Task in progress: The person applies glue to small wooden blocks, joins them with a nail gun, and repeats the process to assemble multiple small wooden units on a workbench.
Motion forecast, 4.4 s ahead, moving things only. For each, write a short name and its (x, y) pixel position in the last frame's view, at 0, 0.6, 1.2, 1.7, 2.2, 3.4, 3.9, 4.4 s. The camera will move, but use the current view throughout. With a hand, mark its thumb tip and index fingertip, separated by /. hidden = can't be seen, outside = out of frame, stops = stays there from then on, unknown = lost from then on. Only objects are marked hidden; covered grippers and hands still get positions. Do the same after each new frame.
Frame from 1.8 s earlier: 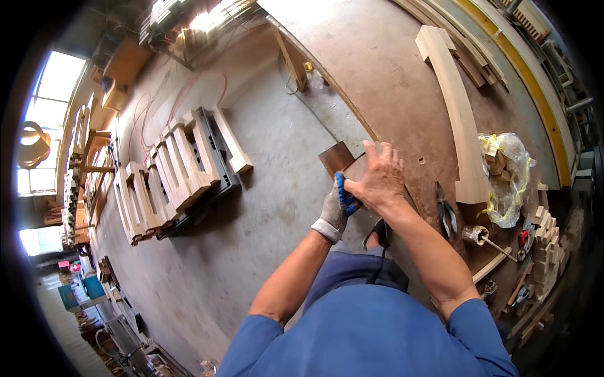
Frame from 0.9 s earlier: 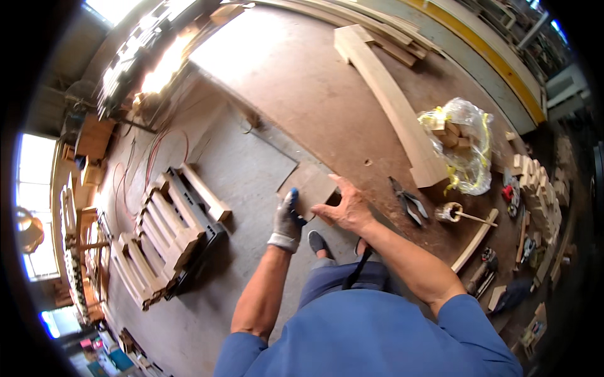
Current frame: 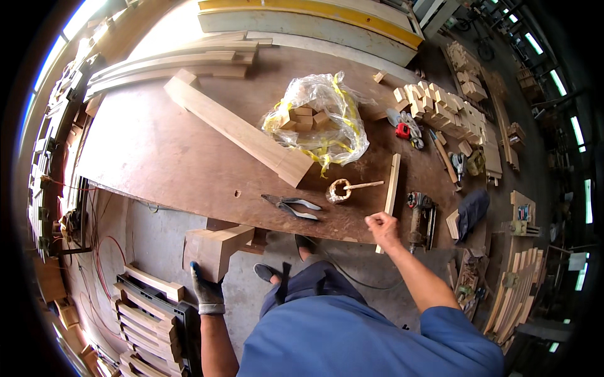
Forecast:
large curved wooden leg: (213, 251) (209, 252) (206, 251) (203, 255) (199, 257) (206, 251) stops
thin wooden strip: (391, 198) (397, 211) (272, 261) (229, 253) (225, 252) (264, 258) (245, 257) (241, 257)
left hand: (189, 265)/(199, 255) (197, 265)/(201, 259) (203, 253)/(197, 248) (197, 245)/(187, 242) (196, 246)/(192, 246) (208, 243)/(189, 241) (213, 244)/(190, 244) (215, 245)/(190, 244)
right hand: (365, 219)/(369, 220) (397, 202)/(404, 199) (285, 242)/(280, 232) (228, 236)/(220, 219) (227, 236)/(218, 219) (256, 237)/(248, 223) (238, 236)/(232, 219) (238, 237)/(230, 218)

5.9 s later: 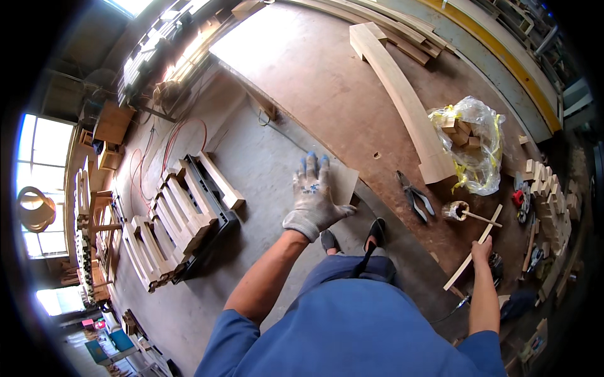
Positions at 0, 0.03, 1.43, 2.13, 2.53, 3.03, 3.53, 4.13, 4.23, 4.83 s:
small wooden block: hidden hidden hidden (468, 144) (465, 198) (412, 230) (423, 220) (431, 216) stops
wooden glue applicator stick: (481, 219) (481, 219) (481, 219) (481, 219) (481, 219) (481, 219) (487, 221) (492, 218) (492, 219) (493, 225)
left hand: (349, 209)/(321, 160) (348, 209)/(319, 161) (347, 218)/(333, 172) (374, 255)/(367, 229) (413, 236)/(416, 212) (412, 236)/(415, 212) (420, 213)/(424, 213) (424, 204)/(431, 208) stops
right hand: (475, 241)/(481, 235) (476, 240)/(482, 234) (477, 164)/(480, 157) (472, 149)/(475, 148) (479, 200)/(472, 206) (444, 234)/(434, 246) (473, 217)/(472, 216) (482, 214)/(476, 216) (482, 213)/(477, 216) (493, 222)/(485, 224)

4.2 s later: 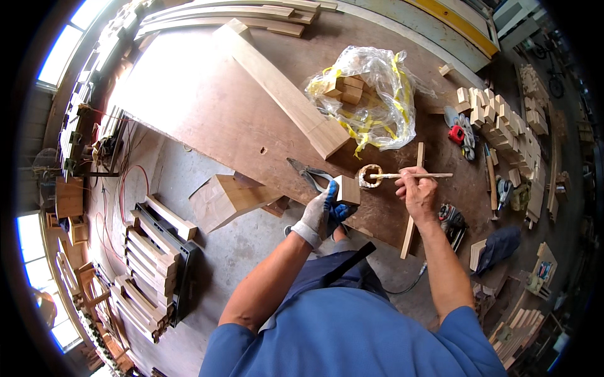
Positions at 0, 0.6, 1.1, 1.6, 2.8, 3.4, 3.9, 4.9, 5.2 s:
small wooden block: (346, 190) (350, 187) (354, 187) (350, 185) (344, 184) (340, 181) (327, 187) (207, 215) (206, 217)
wooden glue applicator stick: (412, 175) (416, 182) (406, 192) (404, 205) (387, 221) (379, 235) (408, 178) (397, 161) (397, 161)
left hand: (329, 182)/(344, 183) (333, 179)/(347, 178) (337, 176)/(353, 178) (330, 175)/(352, 178) (326, 176)/(340, 177) (319, 173)/(337, 172) (305, 182)/(328, 177) (216, 232)/(203, 204) (214, 233)/(201, 208)
right hand: (404, 169)/(401, 174) (423, 176)/(415, 180) (414, 187)/(404, 188) (406, 203)/(401, 198) (390, 219)/(384, 213) (384, 237)/(374, 231) (403, 172)/(401, 174) (266, 213)/(250, 159) (256, 213)/(233, 166)

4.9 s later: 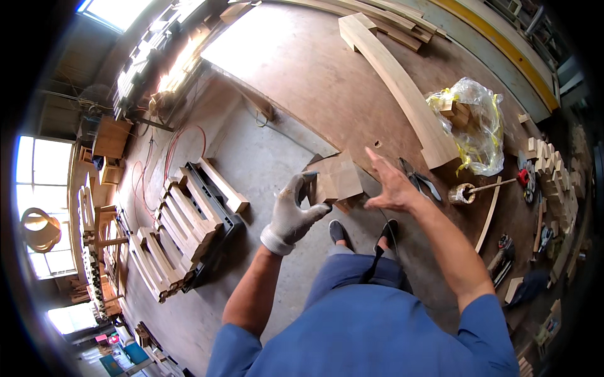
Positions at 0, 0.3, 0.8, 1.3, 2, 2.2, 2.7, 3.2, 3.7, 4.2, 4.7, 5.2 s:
large curved wooden leg: (338, 177) (338, 176) (333, 180) (344, 182) (346, 189) stops
small wooden block: (321, 188) (319, 190) (330, 212) (330, 191) (340, 186) (340, 186) (340, 186) (340, 186) (335, 184) (336, 184) (339, 184) (340, 187)
gray and red pneumatic nail gun: (501, 259) (501, 259) (501, 259) (501, 259) (501, 259) (501, 259) (501, 259) (501, 259) (501, 259) (498, 262) (489, 243) (422, 224)
left hand: (328, 208)/(316, 176) (326, 208)/(313, 180) (338, 226)/(321, 198) (327, 208)/(332, 174) (330, 199)/(350, 173) (331, 198)/(349, 174) (329, 199)/(348, 174) (330, 198)/(349, 173) (326, 195)/(342, 172) (326, 196)/(346, 170) stops
right hand: (369, 203)/(369, 147) (358, 201)/(346, 150) (357, 190)/(334, 166) (348, 211)/(354, 163) (338, 222)/(362, 168) (338, 222)/(362, 168) (337, 222)/(362, 168) (344, 222)/(365, 170) (457, 253)/(472, 241) (487, 267)/(505, 263) (477, 268)/(480, 258) (416, 255)/(418, 241)

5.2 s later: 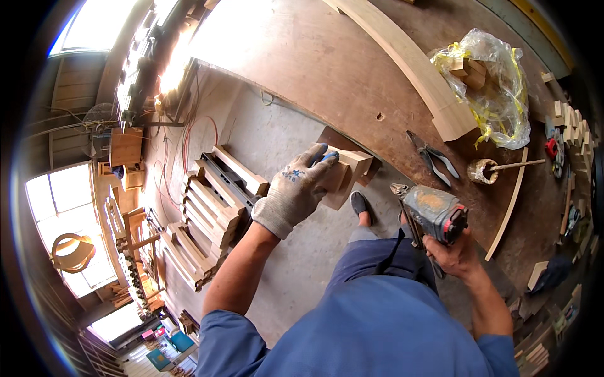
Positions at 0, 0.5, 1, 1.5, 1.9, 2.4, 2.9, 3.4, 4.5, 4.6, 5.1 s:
gray and red pneumatic nail gun: (432, 215) (418, 213) (407, 211) (401, 204) (398, 198) (395, 196) (400, 202) (390, 214) (387, 213) (392, 217) (428, 222)
left hand: (322, 191)/(335, 157) (322, 193)/(336, 158) (321, 194)/(335, 160) (322, 194)/(336, 159) (323, 193)/(337, 159) (322, 193)/(335, 159) (323, 192)/(336, 159) (325, 192)/(338, 158) (322, 191)/(337, 159) (322, 192)/(337, 159) (350, 200)/(314, 147)
right hand: (427, 246)/(430, 230) (408, 242)/(412, 217) (400, 249)/(410, 220) (394, 243)/(401, 213) (394, 236)/(397, 210) (395, 225)/(396, 212) (395, 241)/(397, 215) (390, 250)/(393, 221) (389, 247)/(390, 227) (390, 250)/(394, 223) (419, 252)/(425, 224)

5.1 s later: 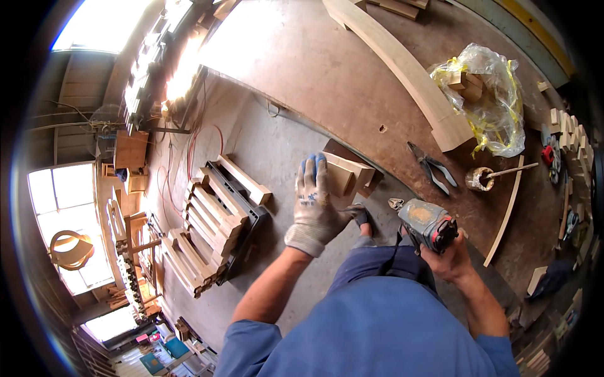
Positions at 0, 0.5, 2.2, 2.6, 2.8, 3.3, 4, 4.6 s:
gray and red pneumatic nail gun: (427, 225) (431, 226) (405, 210) (407, 208) (402, 211) (397, 215) (396, 208) (391, 206)
left hand: (352, 207)/(320, 155) (314, 203)/(334, 163) (333, 172)/(324, 157) (329, 168)/(324, 146) (324, 170)/(331, 147) (331, 170)/(339, 153) (334, 184)/(325, 149) (334, 186)/(330, 158)
right hand: (419, 258)/(424, 230) (423, 255)/(432, 226) (404, 235)/(409, 225) (409, 230)/(412, 224) (401, 235)/(406, 226) (397, 237)/(398, 230) (395, 235)/(400, 229) (390, 233)/(396, 225)

